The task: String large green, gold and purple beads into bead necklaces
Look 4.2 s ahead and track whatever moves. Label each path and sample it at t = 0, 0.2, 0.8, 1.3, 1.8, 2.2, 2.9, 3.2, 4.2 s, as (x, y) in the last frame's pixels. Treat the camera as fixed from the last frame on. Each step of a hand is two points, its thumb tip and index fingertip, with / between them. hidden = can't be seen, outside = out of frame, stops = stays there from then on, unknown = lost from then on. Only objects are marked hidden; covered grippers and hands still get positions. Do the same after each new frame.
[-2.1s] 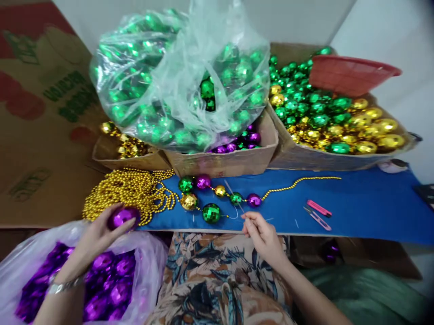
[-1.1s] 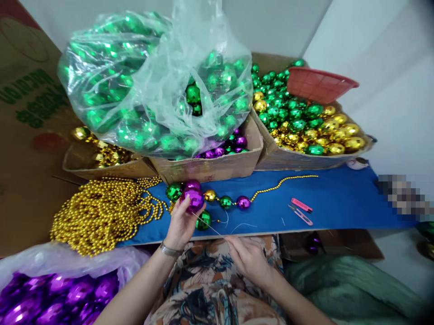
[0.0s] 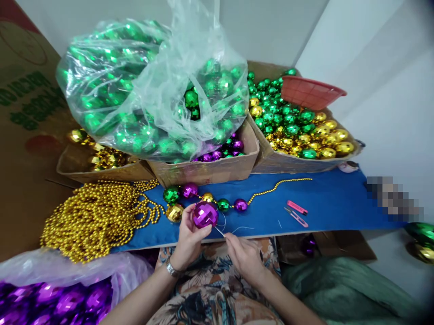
large purple faceted bead: (205, 215) (204, 215) (205, 216) (218, 224) (220, 221) (218, 222) (212, 223) (214, 222) hidden
long threading needle: (220, 232) (220, 231) (220, 231) (213, 219) (207, 209) (205, 208) (200, 212) (201, 212) (238, 196)
left hand: (211, 226)/(196, 206) (211, 227)/(195, 207) (212, 228)/(196, 207) (219, 235)/(209, 212) (158, 190)/(159, 188) (156, 188)/(157, 186) (191, 205)/(193, 201) (196, 209)/(196, 203) (240, 240)/(243, 224)
right hand: (231, 242)/(224, 236) (230, 241)/(223, 236) (229, 241)/(223, 236) (232, 235)/(227, 239) (233, 233)/(230, 238) (232, 233)/(230, 240) (228, 234)/(225, 240) (230, 231)/(227, 236) (242, 217)/(234, 220)

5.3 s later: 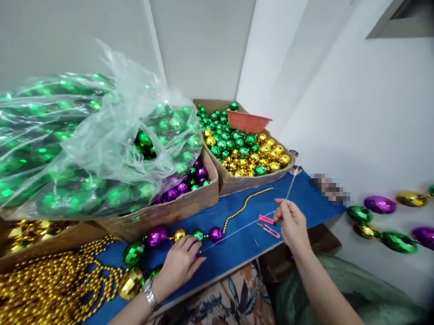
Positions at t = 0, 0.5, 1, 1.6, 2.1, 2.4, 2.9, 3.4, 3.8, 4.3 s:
gold faceted bead: hidden hidden hidden (207, 189) (201, 200) (208, 211) (216, 227) (219, 231) (219, 232) (224, 234)
long threading needle: (292, 185) (254, 198) (250, 201) (223, 216) (218, 220) (221, 227) (203, 215) (207, 218) (207, 219) (212, 221)
left hand: (201, 257)/(204, 245) (226, 180)/(229, 178) (247, 172)/(247, 169) (203, 185)/(210, 185) (194, 194)/(202, 195) (211, 212)/(209, 201) (216, 230)/(214, 211) (188, 223)/(188, 221) (188, 223)/(189, 221) (184, 234)/(182, 236)
right hand: (281, 203)/(275, 201) (259, 216)/(251, 216) (256, 219)/(247, 219) (239, 238)/(230, 237) (233, 241)/(225, 240) (233, 239)/(224, 238) (229, 239)/(223, 243) (229, 240)/(227, 248) (230, 240)/(226, 248) (234, 243)/(232, 250)

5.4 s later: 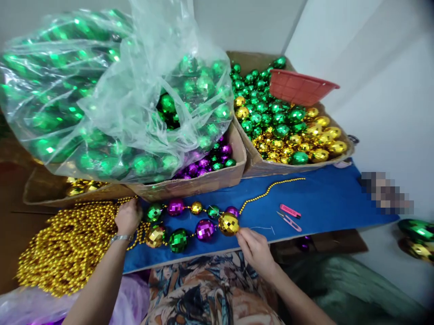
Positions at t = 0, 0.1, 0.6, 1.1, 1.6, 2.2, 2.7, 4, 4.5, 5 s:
gold faceted bead: (229, 224) (227, 225) (214, 229) (216, 229) (224, 233) (226, 234) (232, 241) (223, 233) stops
green faceted bead: hidden hidden hidden hidden hidden hidden hidden hidden (221, 176) (216, 196)
long threading needle: (215, 212) (215, 214) (199, 218) (204, 218) (215, 226) (221, 224) (307, 182) (275, 185) (239, 201) (236, 213)
small gold spacer bead: hidden hidden (185, 208) (194, 210) (203, 215) (216, 220) hidden (239, 230) (239, 230) hidden
left hand: (143, 205)/(143, 204) (143, 203)/(142, 201) (184, 209)/(186, 203) (192, 211)/(193, 208) (214, 228)/(217, 225) (214, 212)/(215, 212) (236, 251)/(234, 244) (235, 164)/(239, 160) (218, 168)/(221, 168) (214, 190)/(223, 195)
right hand: (240, 235)/(237, 240) (238, 235)/(235, 241) (227, 237)/(224, 241) (229, 237)/(228, 243) (238, 234)/(232, 233) (231, 234)/(226, 238) (290, 210)/(280, 208) (279, 213)/(265, 206) (257, 228)/(247, 221) (255, 237)/(244, 228)

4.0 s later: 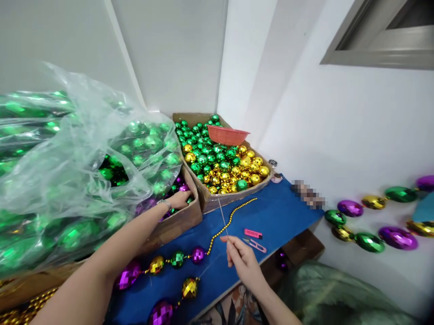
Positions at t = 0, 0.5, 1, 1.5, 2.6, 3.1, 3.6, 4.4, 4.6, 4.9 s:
green faceted bead: hidden (168, 223) (169, 246) (165, 249) (193, 272) (188, 279) (179, 289) (184, 280) (191, 275) (205, 266)
long threading needle: (222, 216) (192, 244) (192, 258) (194, 274) hidden (170, 268) (158, 280) (170, 272) (179, 267) (196, 260)
small gold spacer bead: hidden hidden hidden hidden hidden hidden (132, 274) (161, 267) (176, 263) (195, 258)
left hand: (191, 203)/(195, 197) (162, 217)/(169, 215) (165, 240)/(178, 242) (153, 244)/(177, 246) (176, 282)/(182, 265) (71, 311)/(76, 306) (128, 272)/(133, 269) (164, 268)/(161, 264) (177, 267)/(175, 264) (195, 259)/(195, 254)
right hand: (228, 243)/(220, 239) (211, 268)/(201, 264) (213, 280)/(202, 273) (212, 287)/(202, 282) (206, 284)/(199, 285) (201, 288)/(194, 287) (195, 295)/(192, 302) (203, 286)/(199, 283) (208, 282)/(202, 272) (214, 272)/(214, 277)

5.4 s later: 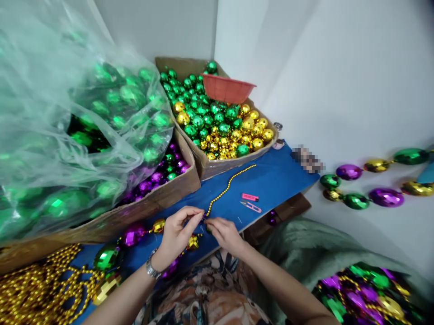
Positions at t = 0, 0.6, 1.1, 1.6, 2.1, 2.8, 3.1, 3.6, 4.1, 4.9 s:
medium purple faceted bead: hidden hidden hidden hidden hidden (179, 156) (175, 167) (183, 202) (178, 205) (203, 223)
long threading needle: (204, 218) (213, 196) (226, 199) (232, 197) (233, 194) (220, 199) (208, 205) (198, 222) (200, 225) (187, 211)
small gold spacer bead: (204, 217) hidden hidden hidden hidden hidden hidden (223, 223) stops
left hand: (202, 217)/(203, 215) (224, 164)/(227, 164) (196, 112)/(196, 114) unknown
right hand: (210, 226)/(204, 223) (224, 216)/(216, 218) (234, 216)/(226, 217) (238, 213)/(231, 211) (238, 213)/(231, 209) (233, 217)/(225, 214) (224, 226)/(216, 221) (216, 239)/(209, 237) (216, 240)/(210, 240) (216, 232)/(212, 237)

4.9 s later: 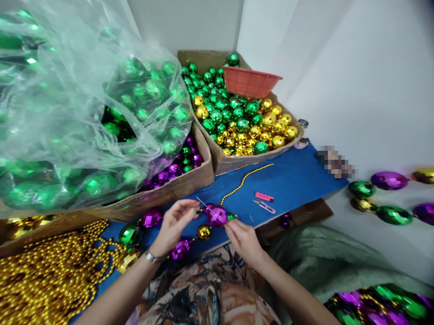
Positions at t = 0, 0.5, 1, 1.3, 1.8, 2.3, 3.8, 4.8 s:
medium purple faceted bead: (216, 216) (213, 221) (211, 223) (208, 222) (208, 226) (204, 233) (206, 230) (213, 215)
long threading needle: (202, 202) (198, 208) (197, 211) (195, 213) (196, 218) (189, 224) (191, 221) (187, 212)
small gold spacer bead: hidden hidden hidden hidden hidden (176, 218) (183, 216) (201, 212)
left hand: (194, 212)/(195, 203) (108, 237)/(109, 236) (111, 222)/(107, 221) (111, 221)/(108, 220) (111, 224)/(114, 227) (173, 211)/(176, 214) (183, 211)/(180, 213) (197, 207)/(195, 208)
right hand: (229, 227)/(224, 231) (222, 231)/(219, 235) (220, 233)/(217, 237) (218, 232)/(215, 236) (218, 234)/(215, 239) (217, 241)/(215, 246) (221, 239)/(218, 242) (226, 224)/(222, 223)

